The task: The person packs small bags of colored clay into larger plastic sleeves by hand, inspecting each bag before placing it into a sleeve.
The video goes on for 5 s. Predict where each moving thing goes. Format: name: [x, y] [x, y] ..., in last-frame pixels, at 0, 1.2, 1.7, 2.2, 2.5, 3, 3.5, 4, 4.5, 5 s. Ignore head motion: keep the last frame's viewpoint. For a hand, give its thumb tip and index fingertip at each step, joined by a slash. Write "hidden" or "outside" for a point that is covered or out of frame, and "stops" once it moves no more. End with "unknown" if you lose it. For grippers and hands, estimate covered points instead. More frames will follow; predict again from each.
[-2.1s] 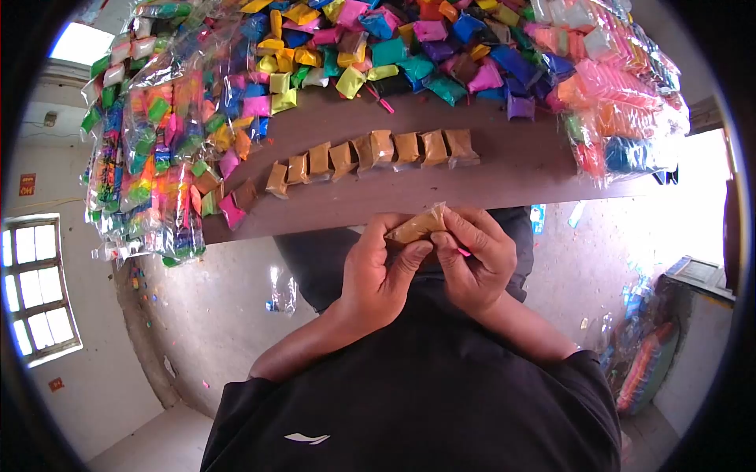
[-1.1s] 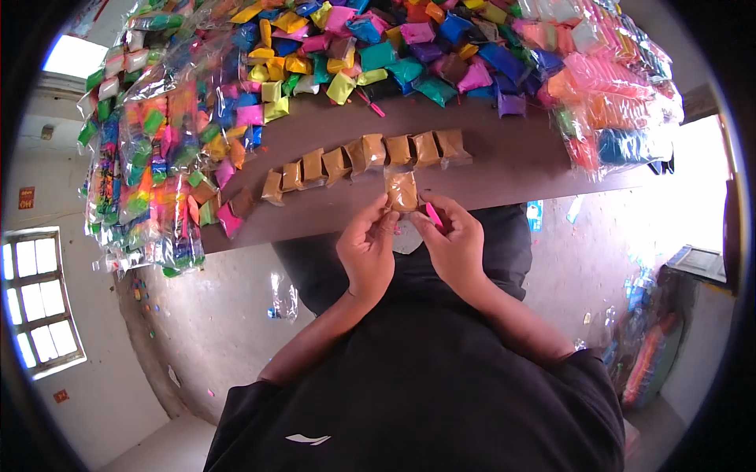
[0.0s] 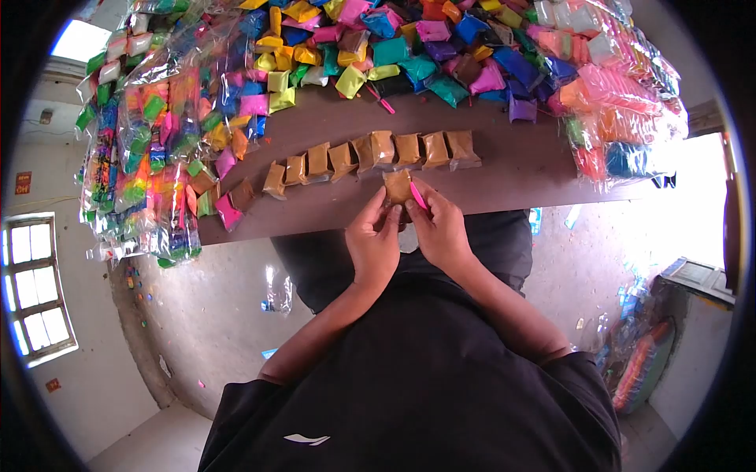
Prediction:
tan clay bag: [398, 186] [401, 188] [401, 190] [400, 191] [398, 192] [405, 206] [412, 236] [409, 238] [406, 230] [422, 234]
pink plastic clay knife: [418, 196] [428, 199] [426, 207] [426, 207] [428, 207] [424, 232] [424, 221] [433, 229] [429, 231] [452, 221]
left hand: [396, 209]/[386, 187] [398, 208]/[391, 197] [396, 210]/[392, 200] [395, 210]/[393, 202] [392, 211]/[390, 205] [376, 209]/[384, 197] [410, 237]/[408, 217] [418, 241]/[409, 216] [417, 233]/[405, 207] [384, 217]/[420, 212]
right hand: [411, 202]/[412, 179] [415, 206]/[418, 197] [413, 208]/[420, 205] [413, 208]/[418, 208] [412, 210]/[418, 207] [420, 227]/[424, 221] [424, 262]/[415, 215] [423, 251]/[416, 225] [421, 247]/[413, 222] [424, 254]/[421, 217]

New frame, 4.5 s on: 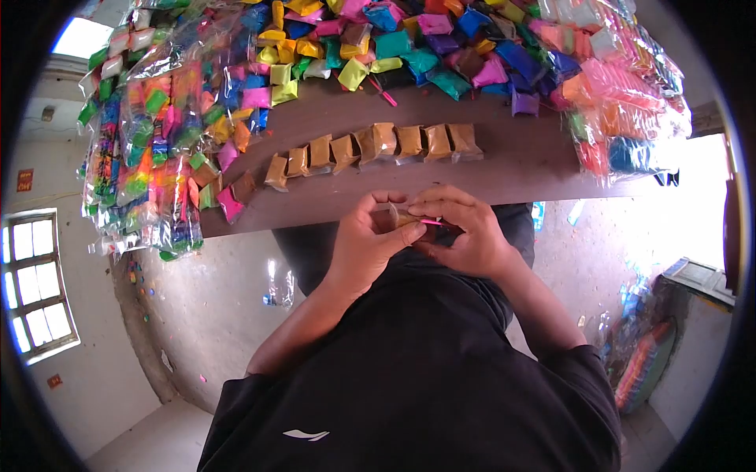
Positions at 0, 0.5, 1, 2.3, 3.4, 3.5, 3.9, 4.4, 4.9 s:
tan clay bag: [408, 221] [423, 225] [420, 228] [408, 206] [415, 222] [417, 224] [420, 205] [421, 204] [430, 210]
pink plastic clay knife: [430, 222] [454, 212] [453, 214] [437, 189] [461, 198] [462, 194] [448, 190] [447, 187] [458, 179]
left hand: [418, 224]/[406, 198] [385, 207]/[421, 203] [391, 212]/[431, 212] [416, 218]/[411, 197] [406, 209]/[413, 203] [413, 215]/[420, 205] [411, 211]/[414, 197] [412, 214]/[411, 197] [422, 229]/[415, 208]
right hand: [423, 238]/[414, 213] [425, 245]/[422, 208] [420, 249]/[418, 212] [417, 203]/[420, 207] [437, 215]/[432, 213] [436, 214]/[433, 210] [425, 210]/[427, 200] [424, 205]/[427, 197] [435, 189]/[433, 189]

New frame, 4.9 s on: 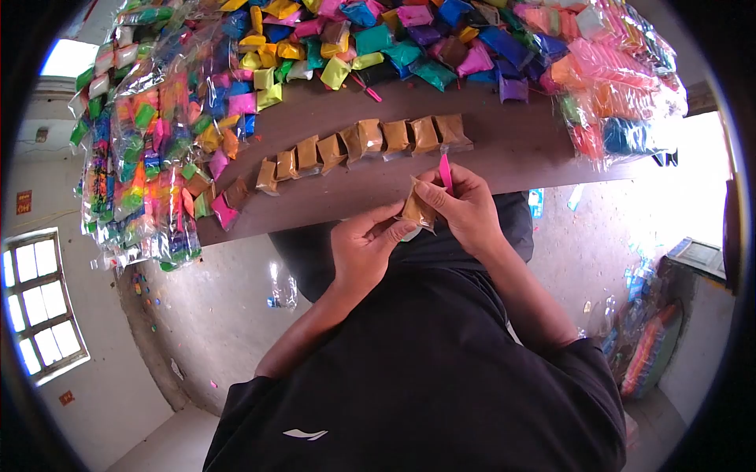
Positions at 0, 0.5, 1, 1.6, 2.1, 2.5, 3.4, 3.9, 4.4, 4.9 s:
tan clay bag: [419, 205] [423, 189] [494, 135] [469, 129] [474, 132] [483, 133] stops
pink plastic clay knife: [445, 172] [457, 168] [512, 130] [480, 116] [487, 110] [500, 114] [537, 119] stops
dark brown clay bag: hidden hidden hidden hidden hidden hidden hidden outside outside [335, 38]
left hand: [411, 226]/[404, 205] [409, 210]/[407, 203] [447, 162]/[448, 138] [438, 151]/[445, 121] [412, 157]/[397, 115] [424, 158]/[407, 111] outside outside outside outside
right hand: [422, 184]/[421, 184] [438, 181]/[430, 177] [496, 136]/[492, 129] [475, 125]/[480, 110] [483, 118]/[488, 110] [501, 118]/[502, 111] [538, 124]/[539, 121] [537, 127]/[538, 125] [539, 123]/[539, 124] [536, 125]/[538, 130]

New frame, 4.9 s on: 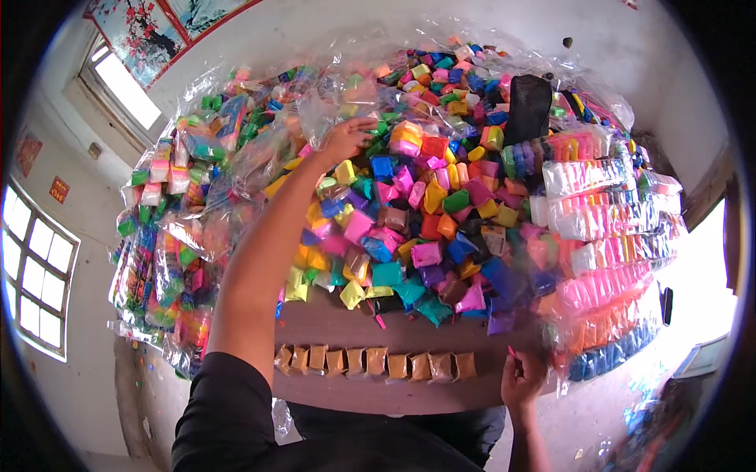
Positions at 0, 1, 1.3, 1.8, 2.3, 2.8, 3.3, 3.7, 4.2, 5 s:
left hand: [366, 133]/[376, 125] [361, 190]/[366, 176] [377, 190]/[384, 180] [348, 178]/[355, 160] [459, 284]/[470, 252] [412, 227]/[416, 215] [405, 223]/[410, 192] [453, 231]/[455, 207] [440, 227]/[439, 211] [433, 213]/[429, 210]

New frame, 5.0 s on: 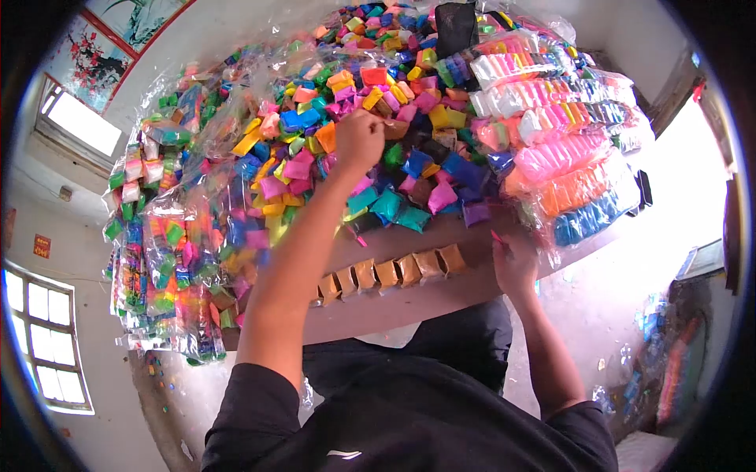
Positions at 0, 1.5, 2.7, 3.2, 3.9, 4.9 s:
pink plastic clay knife: [496, 237] [410, 205] [361, 342] [362, 339] [362, 336] [379, 309]
tan clay bag: [393, 129] [332, 306] [360, 337] [353, 340] stops
left hand: [382, 123]/[379, 122] [316, 310]/[341, 297] [366, 335]/[353, 315] [364, 334]/[350, 319] stops
right hand: [500, 239]/[501, 235] [391, 213]/[392, 221] [371, 352]/[376, 344] [377, 348]/[377, 340] [376, 345]/[382, 345] [387, 322]/[392, 320]

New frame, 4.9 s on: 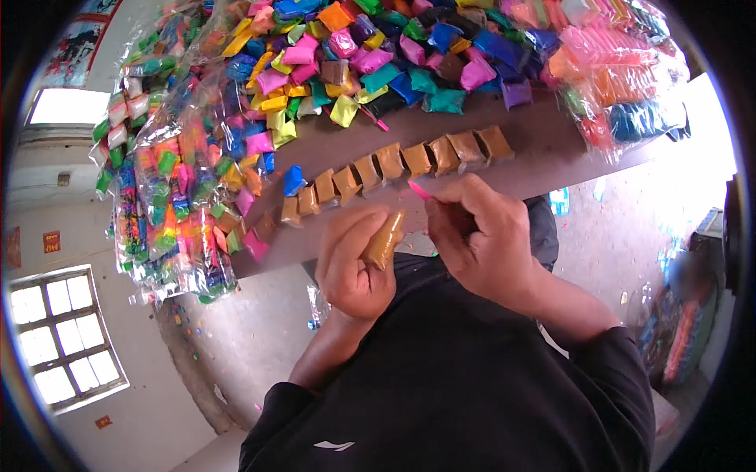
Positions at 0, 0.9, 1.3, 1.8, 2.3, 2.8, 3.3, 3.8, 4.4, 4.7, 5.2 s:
pink plastic clay knife: [419, 190] [544, 155] [534, 194] [359, 259] [378, 271] [397, 283] [333, 295] [340, 284] [364, 279] [354, 289] [360, 276]
tan clay bag: [384, 240] [297, 273] [285, 276] [240, 331] [255, 325] [291, 299] [286, 298] [337, 287] [353, 271] stops
left hand: [396, 228]/[379, 213] [270, 268]/[296, 262] [262, 273]/[287, 265] [218, 335]/[236, 314] [230, 324]/[250, 309] [265, 299]/[284, 280] [259, 299]/[281, 283] [307, 270]/[329, 269] [367, 278]/[354, 259] [361, 271]/[344, 254] [357, 271]/[341, 254]
right hand: [431, 209]/[439, 204] [542, 169]/[541, 159] [521, 197]/[516, 197] [376, 270]/[371, 255] [416, 260]/[406, 247] [404, 289]/[403, 292] [348, 297]/[342, 292] [351, 291]/[358, 287] [374, 287]/[377, 283] [368, 293]/[377, 292] [371, 280]/[385, 283]

